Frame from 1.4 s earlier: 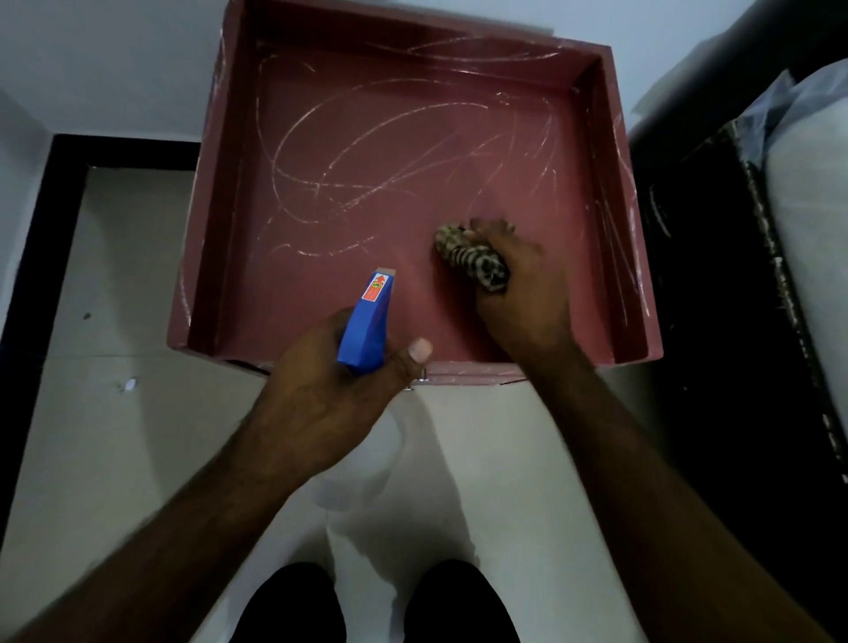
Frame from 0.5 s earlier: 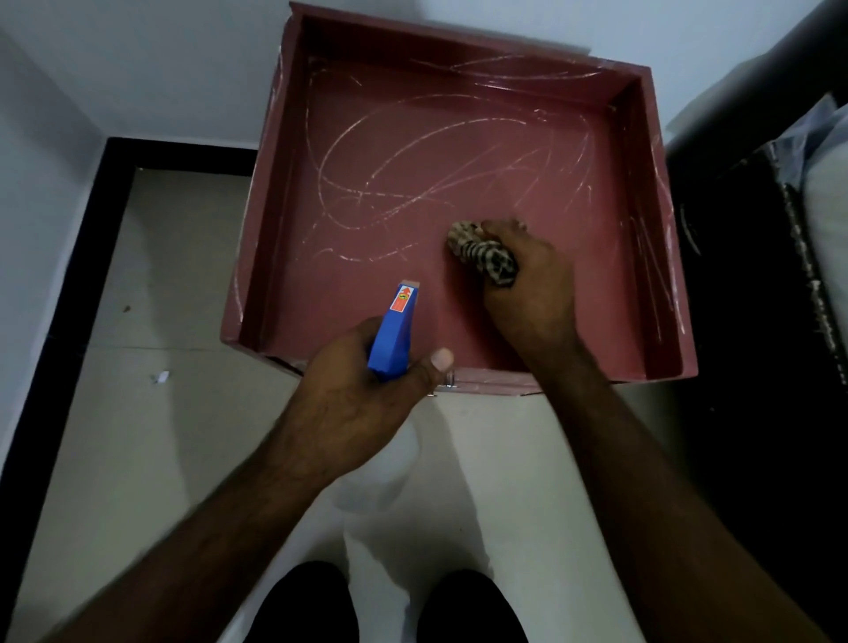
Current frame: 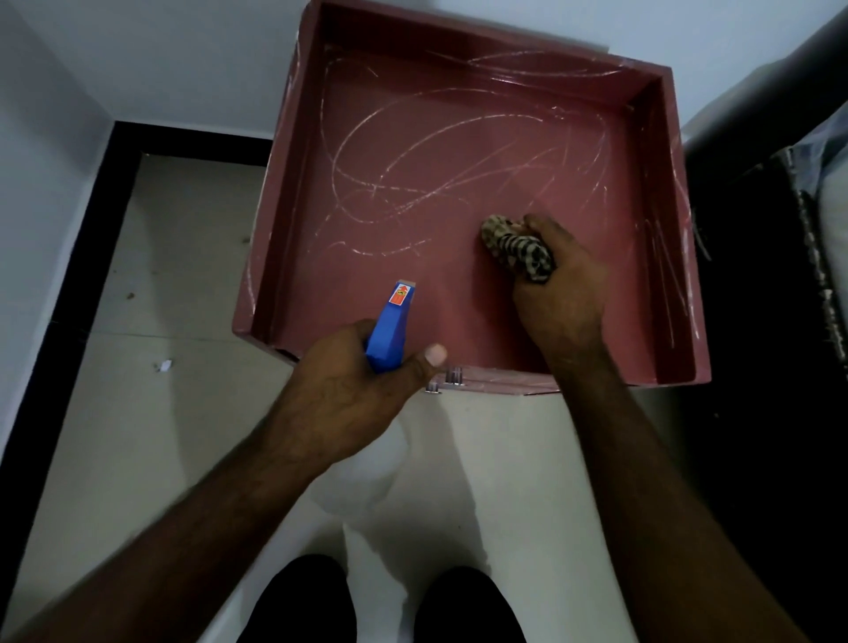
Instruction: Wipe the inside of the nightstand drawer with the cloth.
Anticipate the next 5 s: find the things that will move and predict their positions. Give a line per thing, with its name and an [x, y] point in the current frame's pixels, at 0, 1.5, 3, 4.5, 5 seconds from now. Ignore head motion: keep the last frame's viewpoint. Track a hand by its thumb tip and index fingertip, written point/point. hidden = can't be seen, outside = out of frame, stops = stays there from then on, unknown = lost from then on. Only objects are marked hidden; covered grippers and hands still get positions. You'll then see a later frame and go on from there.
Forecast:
patterned black and beige cloth: [517, 248] [407, 282] [385, 241] [327, 246] [357, 222]
white spray bottle with blue nozzle: [384, 362] [291, 360] [268, 376] [252, 371] [263, 373]
left hand: [444, 346]/[404, 370] [350, 324]/[334, 349] [323, 341]/[310, 356] [326, 322]/[303, 346] [325, 334]/[313, 349]
right hand: [525, 275]/[527, 220] [421, 305]/[415, 241] [391, 257]/[384, 210] [319, 263]/[331, 213] [363, 247]/[367, 179]

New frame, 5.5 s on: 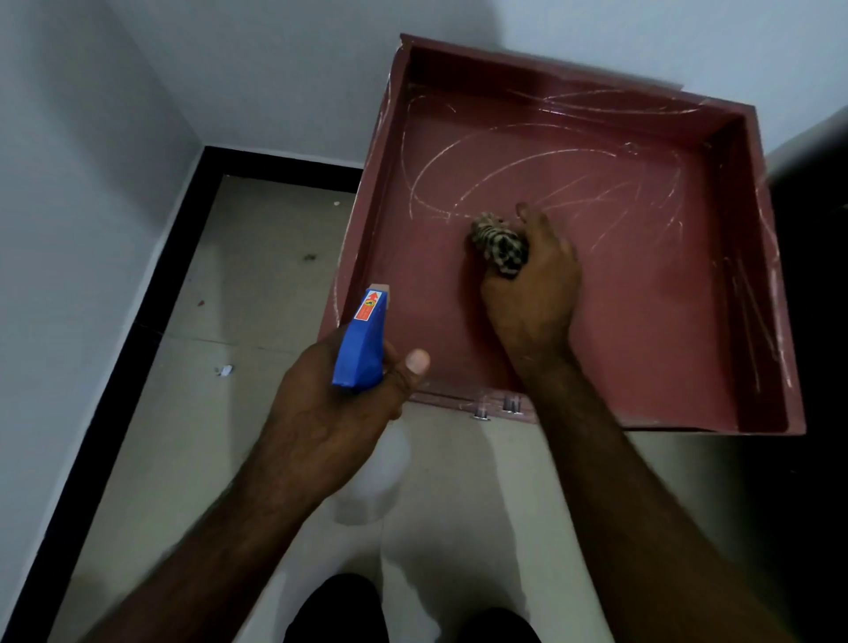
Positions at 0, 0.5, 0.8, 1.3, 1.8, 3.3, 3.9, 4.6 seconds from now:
patterned black and beige cloth: [500, 244] [471, 247] [571, 246] [600, 254] [477, 243] [411, 230] [412, 215] [418, 218]
white spray bottle with blue nozzle: [358, 381] [389, 364] [407, 361] [428, 363] [406, 370] [345, 359] [345, 351] [352, 350]
left hand: [422, 348]/[399, 365] [454, 328]/[429, 355] [474, 331]/[447, 349] [494, 333]/[462, 358] [467, 338]/[443, 360] [397, 318]/[384, 345] [398, 310]/[386, 339] [406, 307]/[391, 338]
right hand: [488, 273]/[512, 208] [475, 280]/[487, 207] [577, 282]/[601, 210] [597, 290]/[626, 220] [473, 275]/[495, 201] [406, 248]/[426, 169] [404, 226]/[430, 157] [410, 223]/[436, 157]

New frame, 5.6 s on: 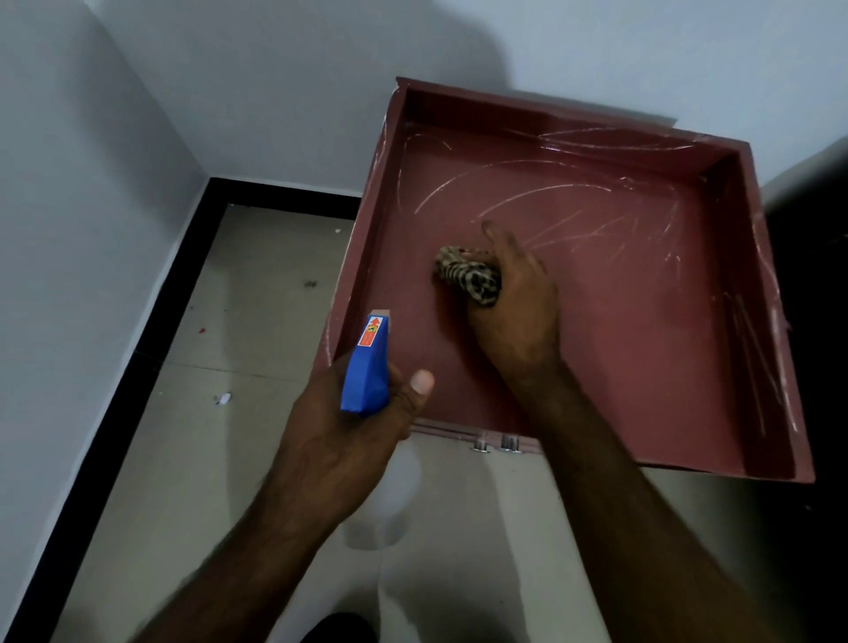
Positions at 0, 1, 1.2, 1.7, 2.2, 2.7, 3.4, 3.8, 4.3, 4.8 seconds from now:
patterned black and beige cloth: [469, 274] [525, 277] [538, 244] [564, 242] [607, 319] [619, 339] [633, 364] [648, 296] [649, 322] [666, 312]
white spray bottle with blue nozzle: [364, 406] [418, 404] [427, 399] [446, 407] [497, 363] [549, 338] [591, 336] [602, 364] [573, 373] [614, 371]
left hand: [427, 371]/[408, 395] [486, 372]/[453, 388] [494, 372]/[460, 386] [515, 380]/[475, 392] [572, 347]/[525, 361] [627, 334]/[567, 359] [674, 343]/[611, 368] [723, 377]/[622, 388] [632, 387]/[613, 387] [735, 376]/[637, 397]
right hand: [471, 295]/[487, 220] [531, 304]/[550, 224] [539, 269]/[564, 198] [564, 264]/[592, 196] [610, 345]/[641, 280] [620, 349]/[622, 316] [620, 364]/[623, 336] [643, 332]/[659, 280] [644, 363]/[670, 292] [662, 362]/[686, 285]

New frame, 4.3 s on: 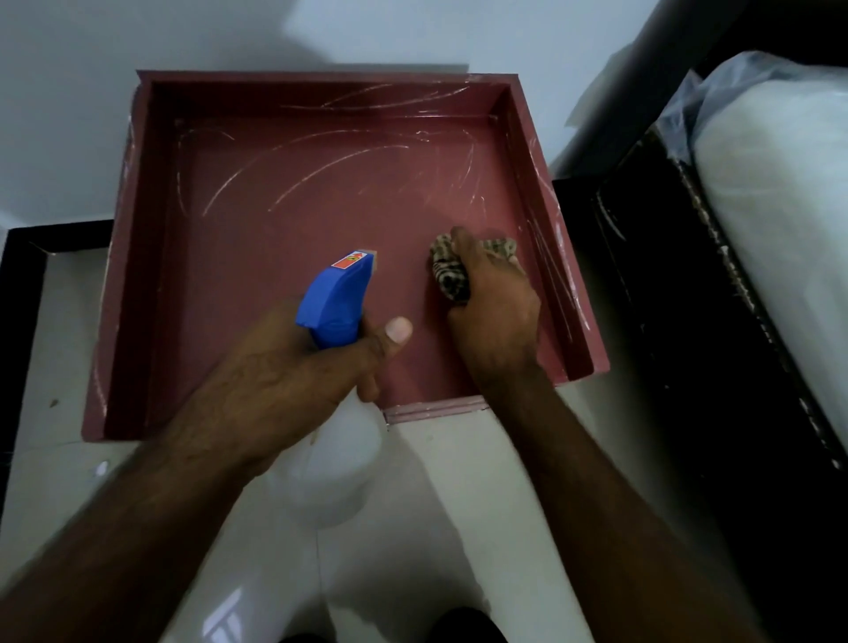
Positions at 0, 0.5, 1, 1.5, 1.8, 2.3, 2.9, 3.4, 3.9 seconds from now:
patterned black and beige cloth: [454, 265] [472, 252] [478, 240] [472, 227] [468, 196] [466, 188] [466, 177] [463, 164] [463, 163]
white spray bottle with blue nozzle: [335, 339] [344, 328] [338, 297] [341, 277] [336, 278] [321, 275] stops
left hand: [396, 336]/[383, 341] [436, 301]/[394, 345] [428, 286]/[389, 329] [429, 260]/[386, 306] [423, 261]/[382, 305] [414, 256]/[377, 304] [402, 248]/[373, 300] [390, 254]/[375, 267] [388, 249]/[371, 264]
right hand: [461, 305]/[465, 232] [480, 299]/[482, 221] [483, 292]/[486, 216] [482, 264]/[484, 202] [477, 245]/[476, 176] [480, 239]/[479, 170] [479, 226]/[478, 156] [474, 202]/[470, 139] [477, 207]/[474, 149]

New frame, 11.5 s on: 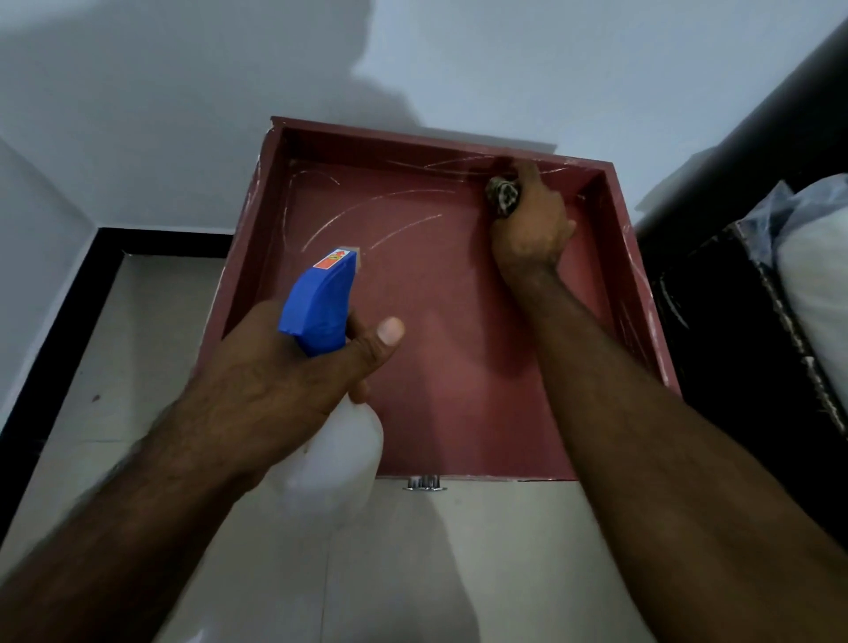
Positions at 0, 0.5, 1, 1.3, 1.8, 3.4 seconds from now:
patterned black and beige cloth: [502, 196] [470, 188] [457, 190] [450, 205] [463, 220] [364, 270]
white spray bottle with blue nozzle: hidden hidden [294, 359] [283, 359] [284, 367] [221, 404]
right hand: [507, 224]/[514, 167] [473, 215]/[479, 159] [455, 220]/[459, 167] [460, 232]/[459, 173] [469, 245]/[474, 191] [379, 295]/[370, 229]

